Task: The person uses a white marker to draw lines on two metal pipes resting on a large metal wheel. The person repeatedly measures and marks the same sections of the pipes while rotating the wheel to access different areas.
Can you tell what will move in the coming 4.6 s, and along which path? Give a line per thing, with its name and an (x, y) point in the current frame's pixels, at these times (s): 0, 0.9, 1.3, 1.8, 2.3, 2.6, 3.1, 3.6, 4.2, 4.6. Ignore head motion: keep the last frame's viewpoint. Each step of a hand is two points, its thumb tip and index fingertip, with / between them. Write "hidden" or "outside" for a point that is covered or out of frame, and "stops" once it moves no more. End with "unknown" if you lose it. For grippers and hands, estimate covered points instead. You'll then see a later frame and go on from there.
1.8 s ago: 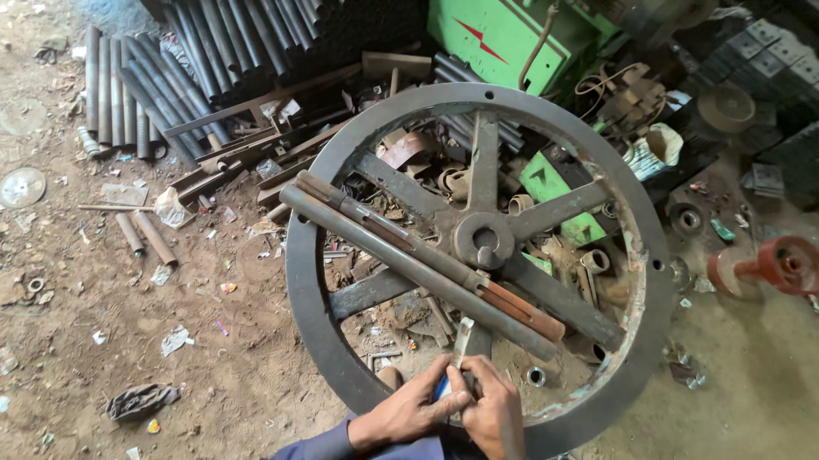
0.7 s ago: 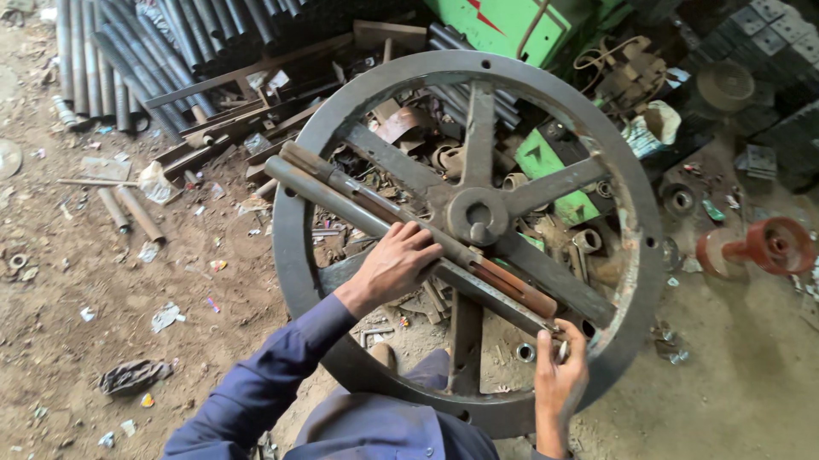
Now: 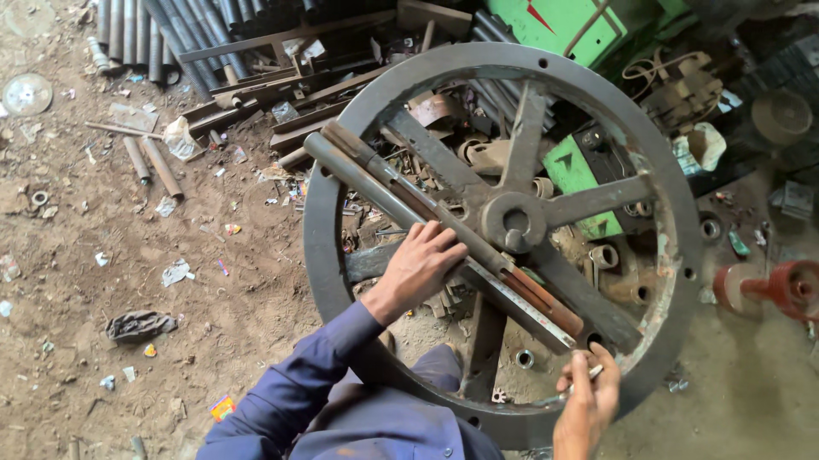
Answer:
white marker: (586, 378) (509, 319) (504, 313) (504, 311) (500, 314) (498, 315) (507, 343) (506, 308) (497, 313) (499, 329)
right hand: (580, 355)/(592, 343) (500, 304)/(509, 303) (494, 299)/(504, 299) (493, 300)/(504, 299) (491, 299)/(498, 298) (491, 299)/(496, 300) (498, 334)/(504, 327) (497, 298)/(505, 294) (489, 301)/(494, 298) (489, 317)/(498, 314)

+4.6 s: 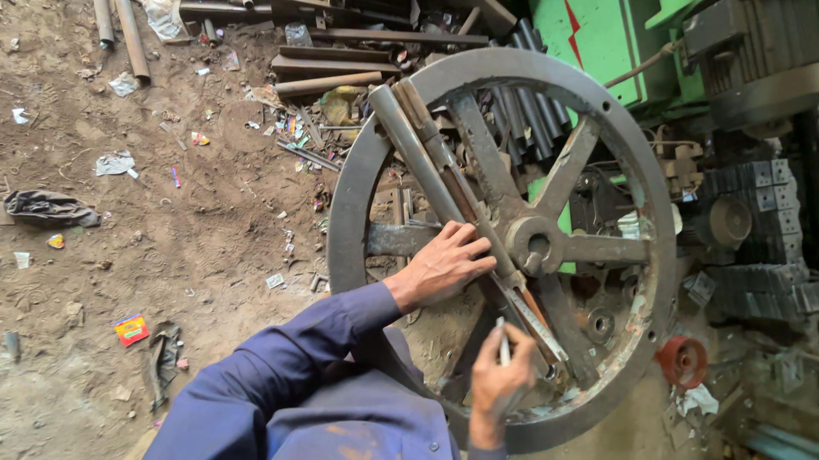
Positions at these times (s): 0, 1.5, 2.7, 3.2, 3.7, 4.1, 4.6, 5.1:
tape measure: (489, 270) (486, 268) (495, 255) (509, 268) (517, 274) stops
white marker: (503, 342) (494, 335) (554, 384) (557, 370) (555, 362) (553, 359) (543, 364) (548, 367)
left hand: (478, 275)/(488, 265) (476, 273)/(492, 262) (504, 267)/(505, 258) (515, 275)/(521, 265) (516, 281)/(527, 269) (507, 272)/(522, 268) (509, 267)/(516, 268) (508, 266)/(515, 267)
right hand: (496, 328)/(506, 329) (493, 325)/(497, 318) (554, 361)/(559, 357) (556, 348)/(561, 346) (552, 342)/(560, 336) (551, 340)/(559, 334) (538, 367)/(548, 356) (548, 356)/(554, 355)

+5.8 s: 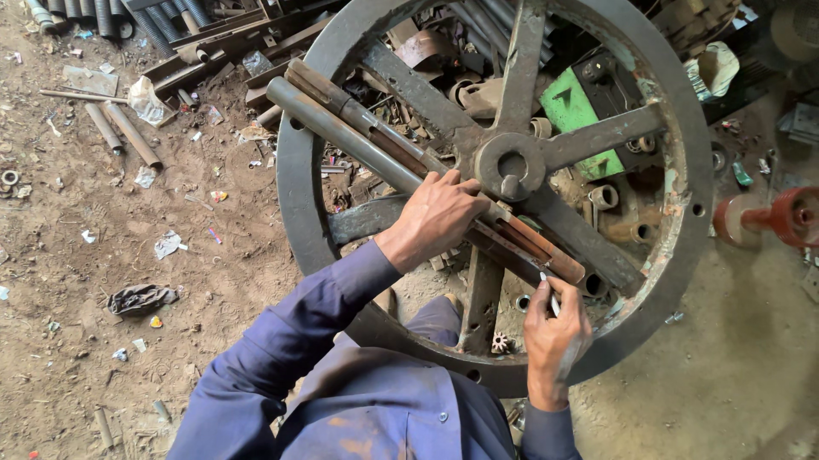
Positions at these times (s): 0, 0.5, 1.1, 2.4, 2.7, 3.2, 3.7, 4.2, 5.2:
tape measure: (475, 222) (474, 223) (473, 222) (510, 259) (510, 257) (512, 256) (494, 231) (458, 201) (446, 209)
white marker: (550, 295) (553, 302) (546, 293) (591, 331) (593, 327) (593, 323) (582, 336) (521, 312) hidden
left hand: (461, 220)/(476, 214) (463, 219)/(474, 213) (464, 218)/(475, 212) (508, 267)/(519, 256) (509, 263)/(518, 253) (509, 259)/(516, 250) (506, 232)/(506, 222) (469, 196)/(470, 185) (461, 206)/(458, 195)
right hand: (544, 283)/(551, 282) (549, 289)/(556, 284) (542, 284)/(547, 278) (582, 309)/(590, 305) (584, 306)/(592, 303) (584, 304)/(591, 300) (578, 315)/(591, 303) (516, 315)/(557, 276) (505, 331)/(519, 290)

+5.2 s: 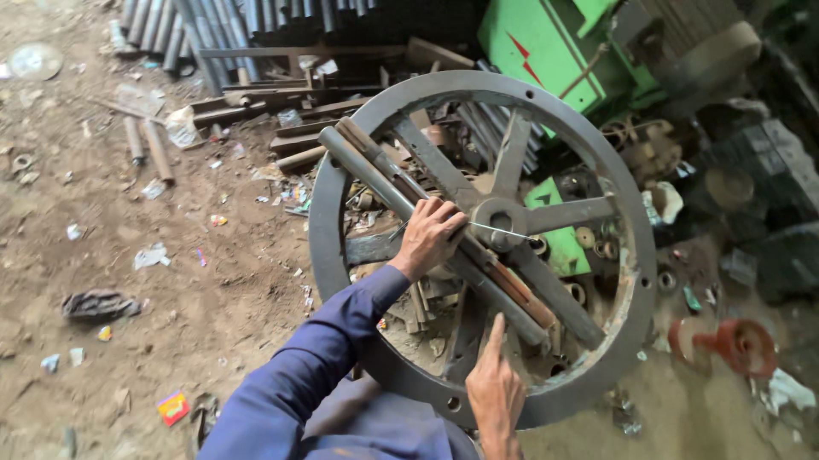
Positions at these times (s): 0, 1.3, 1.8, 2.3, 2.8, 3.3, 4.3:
tape measure: (454, 229) (480, 292) (496, 300) (498, 294) (498, 293) (505, 337) (296, 109)
white marker: hidden (538, 393) (563, 374) (568, 367) (570, 363) hidden hidden
left hand: (466, 229)/(466, 218) (484, 303)/(494, 292) (509, 304)/(516, 296) (507, 299)/(511, 289) (505, 296)/(514, 284) (508, 339)/(518, 329) (307, 98)/(302, 99)
right hand: (488, 349)/(505, 311) (526, 380)/(527, 375) (556, 352)/(564, 350) (556, 346)/(565, 345) (563, 342)/(571, 339) (565, 343)/(567, 335) (546, 344)/(557, 341)

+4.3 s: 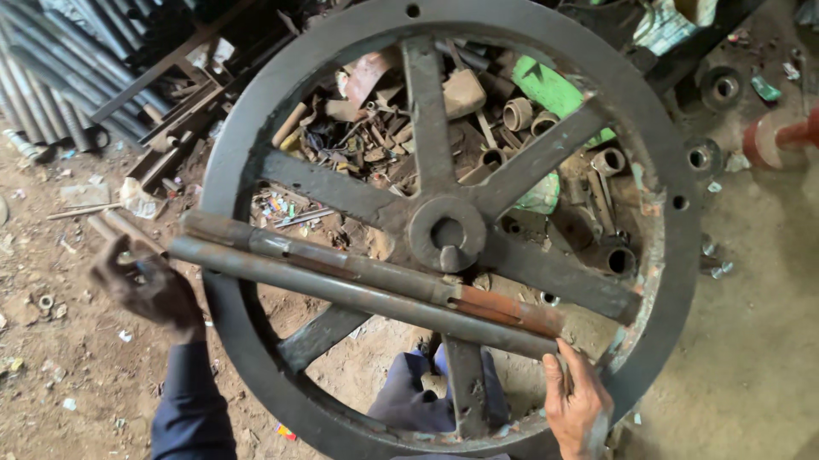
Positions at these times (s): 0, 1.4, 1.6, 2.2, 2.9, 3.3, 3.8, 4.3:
tape measure: (132, 266) (184, 250) (185, 257) (188, 255) (185, 257) (339, 354) (494, 433) (423, 307)
white marker: hidden hidden hidden (563, 381) (557, 384) (547, 396) (564, 386) (584, 375)
smooth grey metal pipe: (365, 298) (375, 295) (375, 294) (371, 289) (371, 282) (373, 276) stops
left hand: (131, 250)/(134, 245) (199, 230)/(185, 224) (203, 234)/(188, 228) (204, 236)/(187, 231) (201, 233)/(186, 231) (363, 368)/(352, 368) outside/(495, 435) (425, 322)/(430, 309)
right hand: (550, 357)/(563, 343) (546, 364)/(564, 347) (548, 365)/(566, 347) (539, 364)/(559, 343) (535, 369)/(555, 347) (540, 399)/(534, 381) (503, 422)/(494, 393) (563, 359)/(562, 356)

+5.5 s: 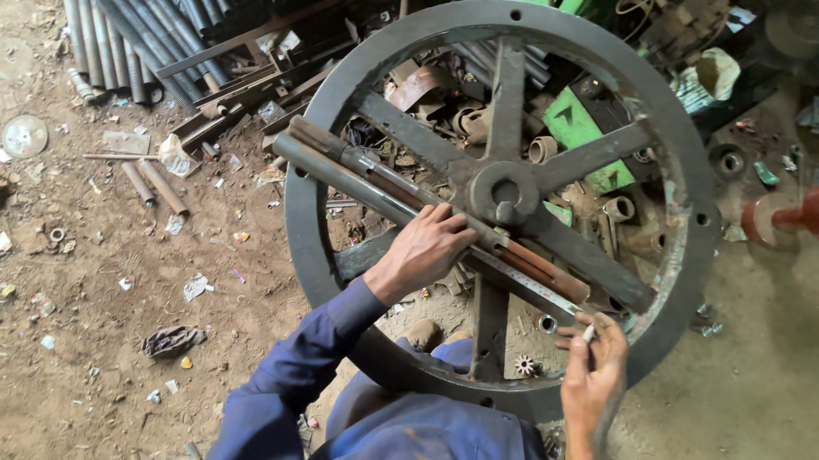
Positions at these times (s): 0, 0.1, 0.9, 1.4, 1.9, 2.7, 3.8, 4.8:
white marker: (587, 335) (561, 329) (531, 306) (523, 290) (514, 288) (496, 284) (502, 282) (492, 305)
left hand: (463, 250)/(468, 240) (454, 251)/(467, 240) (446, 240)/(461, 227) (450, 237)/(459, 230) (445, 235)/(454, 225) stops
right hand: (579, 336)/(595, 315) (553, 330)/(564, 311) (522, 299)/(526, 290) (509, 282)/(516, 275) (499, 276)/(510, 273) (488, 269)/(494, 266) (492, 269)/(501, 264) (483, 289)/(491, 285)

